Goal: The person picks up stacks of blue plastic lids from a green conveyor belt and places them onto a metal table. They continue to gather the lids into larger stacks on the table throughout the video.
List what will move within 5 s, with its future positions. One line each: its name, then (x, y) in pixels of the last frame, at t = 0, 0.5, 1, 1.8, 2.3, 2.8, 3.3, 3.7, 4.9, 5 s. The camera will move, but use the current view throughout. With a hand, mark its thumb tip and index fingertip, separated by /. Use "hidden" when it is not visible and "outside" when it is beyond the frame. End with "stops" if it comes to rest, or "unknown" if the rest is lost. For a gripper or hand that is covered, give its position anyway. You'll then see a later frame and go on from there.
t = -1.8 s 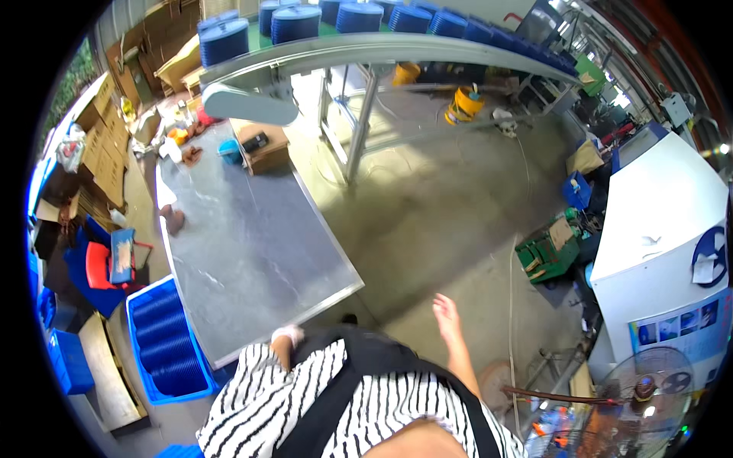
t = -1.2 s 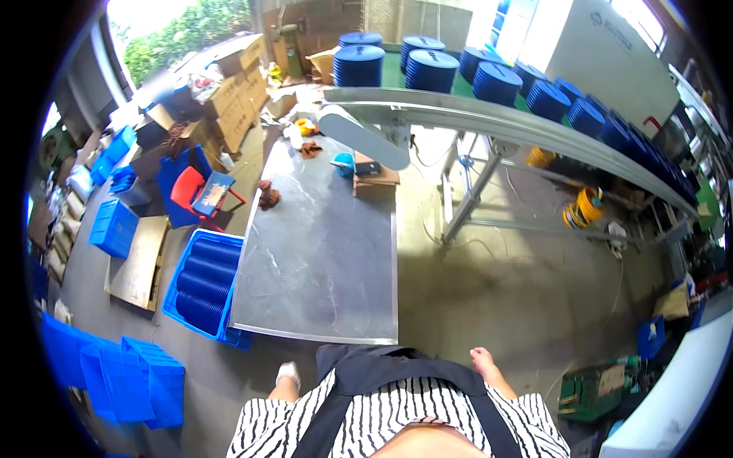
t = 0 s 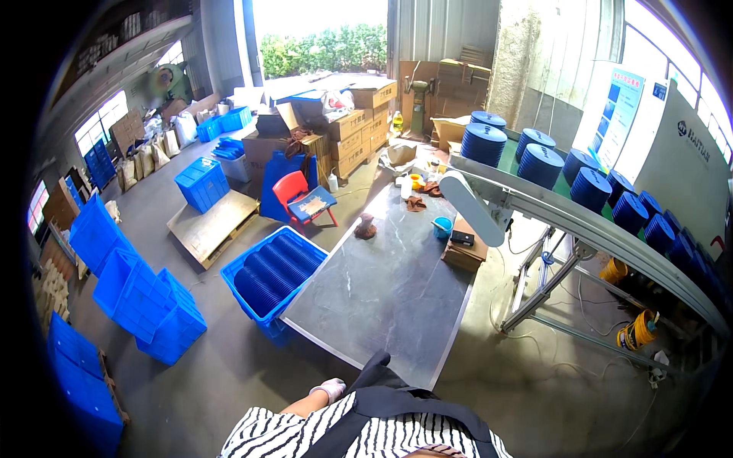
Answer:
stack of blue lids: (483, 144) (483, 144) (483, 144) (483, 144) (483, 144) (481, 149) (522, 116) (549, 146) (463, 125) (453, 134)
stack of blue lids: (541, 166) (541, 166) (541, 166) (541, 166) (541, 166) (541, 166) (541, 166) (541, 166) (461, 158) (453, 169)
left hand: (344, 386)/(344, 386) (346, 393)/(344, 393) (354, 398)/(351, 397) (485, 352)/(482, 347) (454, 172)/(451, 168) (457, 131)/(464, 138) (498, 107)/(501, 109) (527, 128)/(528, 134) (443, 128)/(436, 129) (442, 137)/(428, 141)
right hand: (467, 416)/(469, 417) (458, 425)/(461, 424) (471, 440)/(471, 436) (525, 421)/(522, 423) (545, 219)/(539, 215) (506, 137)/(494, 143) (549, 117)/(536, 118) (579, 143)/(568, 149) (471, 137)/(458, 142) (460, 146)/(448, 152)

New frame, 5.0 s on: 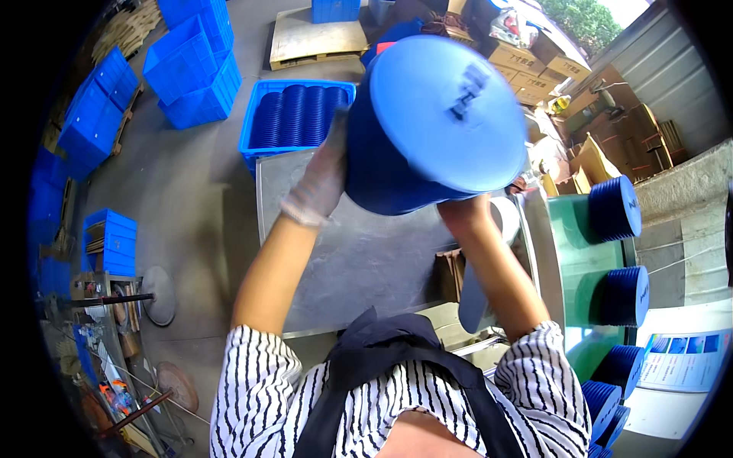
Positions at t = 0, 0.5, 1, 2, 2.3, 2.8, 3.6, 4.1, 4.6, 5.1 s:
stack of blue lids: (439, 121) (362, 202) (382, 170) (379, 178) (391, 164) stops
stack of blue lids: (614, 210) (614, 210) (614, 210) (614, 210) (614, 210) (614, 210) (614, 210) (610, 193) (634, 193) (673, 276)
left hand: (341, 109)/(372, 101) (324, 213)/(335, 209) (344, 173)/(358, 170) (342, 175)/(359, 175) (354, 163)/(367, 164) (337, 261)/(331, 263) (355, 208)/(354, 206) (609, 144)/(599, 141) (631, 156)/(634, 167) (682, 227)/(679, 244)
right hand: (471, 155)/(449, 145) (376, 195)/(369, 191) (398, 166)/(386, 165) (398, 174)/(387, 175) (408, 163)/(397, 163) (416, 216)/(410, 222) (592, 251)/(569, 225) (634, 213)/(622, 210) (651, 217)/(646, 216) (691, 307)/(684, 283)

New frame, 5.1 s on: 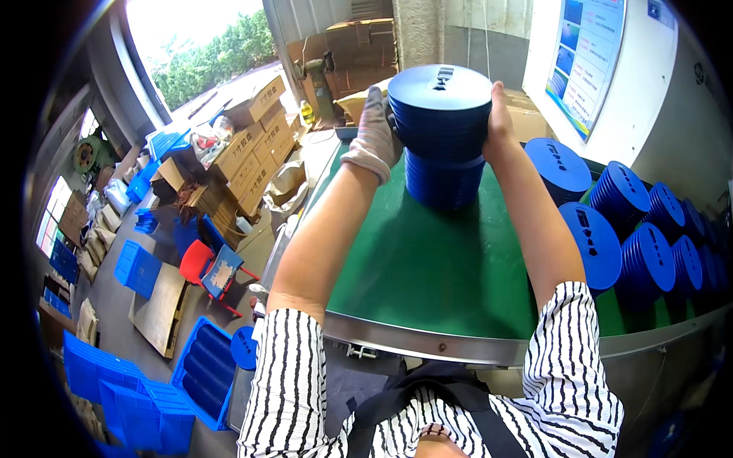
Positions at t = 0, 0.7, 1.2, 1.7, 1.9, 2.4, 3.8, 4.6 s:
stack of blue lids: (440, 112) (449, 132) (314, 126) (156, 322) (211, 380) (282, 386) (286, 376) (286, 376)
stack of blue lids: (442, 181) (449, 184) (341, 181) (207, 345) hidden hidden hidden hidden
left hand: (370, 89)/(402, 92) (409, 173)/(418, 148) (249, 153)/(284, 133) (147, 373)/(148, 343) (215, 423)/(211, 407) (286, 410)/(288, 401) (400, 422)/(408, 425) (574, 205)/(578, 195)
right hand: (497, 85)/(464, 88) (499, 139)/(467, 144) (391, 111)/(362, 121) (198, 280)/(193, 290) (240, 348)/(238, 350) (292, 368)/(291, 369) (457, 378)/(458, 372) (668, 237)/(652, 224)

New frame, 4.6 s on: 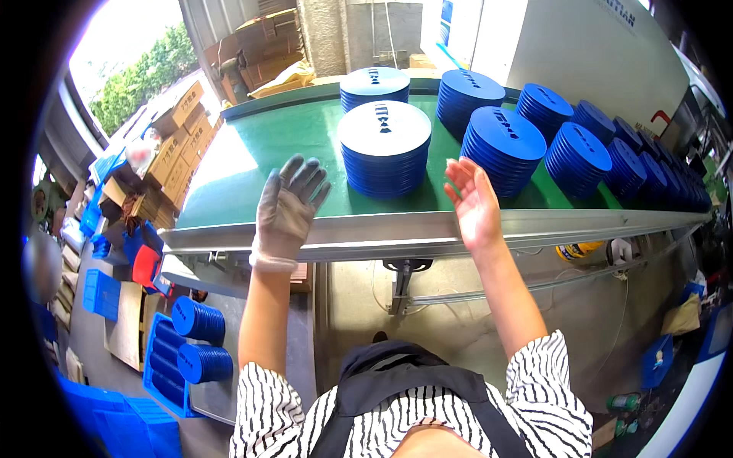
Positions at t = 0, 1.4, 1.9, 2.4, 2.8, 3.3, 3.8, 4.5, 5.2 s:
stack of blue lids: (384, 149) (491, 115) (472, 98) (280, 370) (252, 421) (208, 424) (187, 389) (176, 365) (176, 365)
stack of blue lids: (502, 152) (495, 168) (460, 162) (297, 418) hidden hidden hidden hidden hidden
left hand: (275, 178)/(306, 164) (445, 117)/(460, 123) (399, 125)/(420, 105) (257, 408)/(251, 383) (247, 455)/(246, 437) (212, 445)/(213, 431) (179, 399)/(186, 391) (187, 383)/(186, 379) (284, 438)/(286, 437)
right hand: (480, 176)/(460, 165) (548, 141)/(526, 149) (533, 128)/(505, 121) (320, 354)/(301, 350) (271, 404)/(266, 401) (215, 396)/(220, 401) (200, 377)/(198, 379) (225, 376)/(231, 379) (380, 396)/(382, 390)

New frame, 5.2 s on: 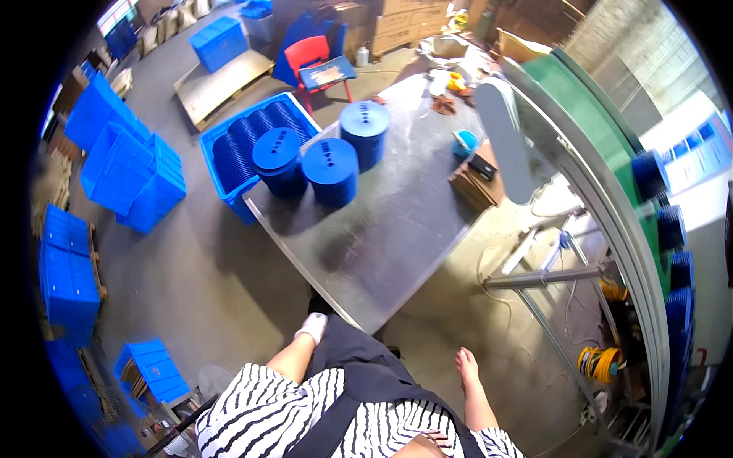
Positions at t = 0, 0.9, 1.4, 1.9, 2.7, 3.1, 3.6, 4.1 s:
stack of blue lids: (649, 174) (649, 174) (649, 174) (645, 172) (685, 217) (681, 216) (675, 174) (591, 197)
stack of blue lids: (670, 228) (670, 228) (670, 228) (670, 228) (670, 228) (668, 231) (663, 194) (575, 232)
left hand: (326, 316)/(323, 315) (563, 245)/(561, 239) (656, 149)/(646, 146) (635, 140)/(641, 148) (680, 184)/(674, 192) (663, 197)/(676, 197) (662, 169)/(671, 165) (598, 227)/(589, 212)
right hand: (460, 353)/(459, 349) (530, 379)/(532, 372) (677, 231)/(670, 220) (666, 188)/(652, 176) (698, 247)/(689, 238) (690, 242)/(681, 225) (681, 195)/(673, 184) (592, 195)/(579, 191)

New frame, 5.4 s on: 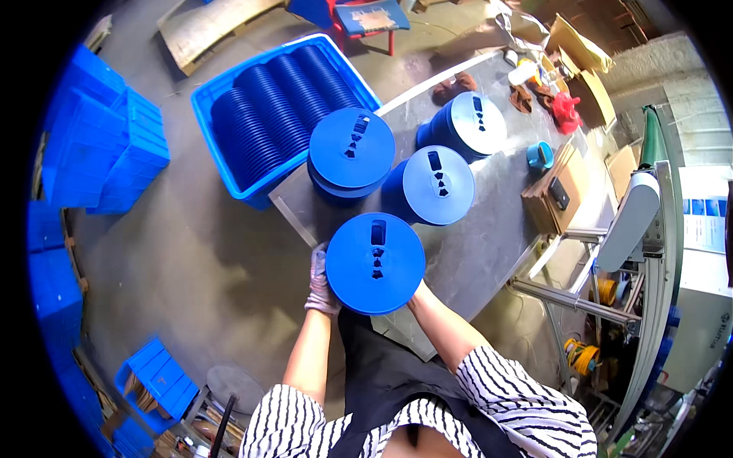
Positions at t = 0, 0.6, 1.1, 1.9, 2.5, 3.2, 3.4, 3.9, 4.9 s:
stack of blue lids: (374, 263) (359, 232) stops
stack of blue lids: (626, 431) (626, 431) (626, 431) (626, 431) (626, 431) (675, 381) (668, 381) (666, 377) (640, 340)
stack of blue lids: (653, 375) (653, 375) (653, 375) (653, 375) (653, 375) (653, 375) (653, 375) (651, 376) (625, 359)
left hand: (320, 253)/(335, 245) (306, 252)/(315, 243) (405, 350)/(402, 345) (589, 370)/(585, 366) (670, 340)/(665, 333) (682, 363)/(682, 369) (675, 357)/(671, 356) (664, 353)/(665, 357) (635, 368)/(635, 354)
right hand: (393, 248)/(382, 243) (423, 274)/(413, 267) (507, 385)/(504, 380) (545, 401)/(542, 398) (659, 371)/(657, 363) (672, 390)/(673, 378) (664, 393)/(665, 381) (657, 383)/(656, 372) (642, 335)/(636, 330)

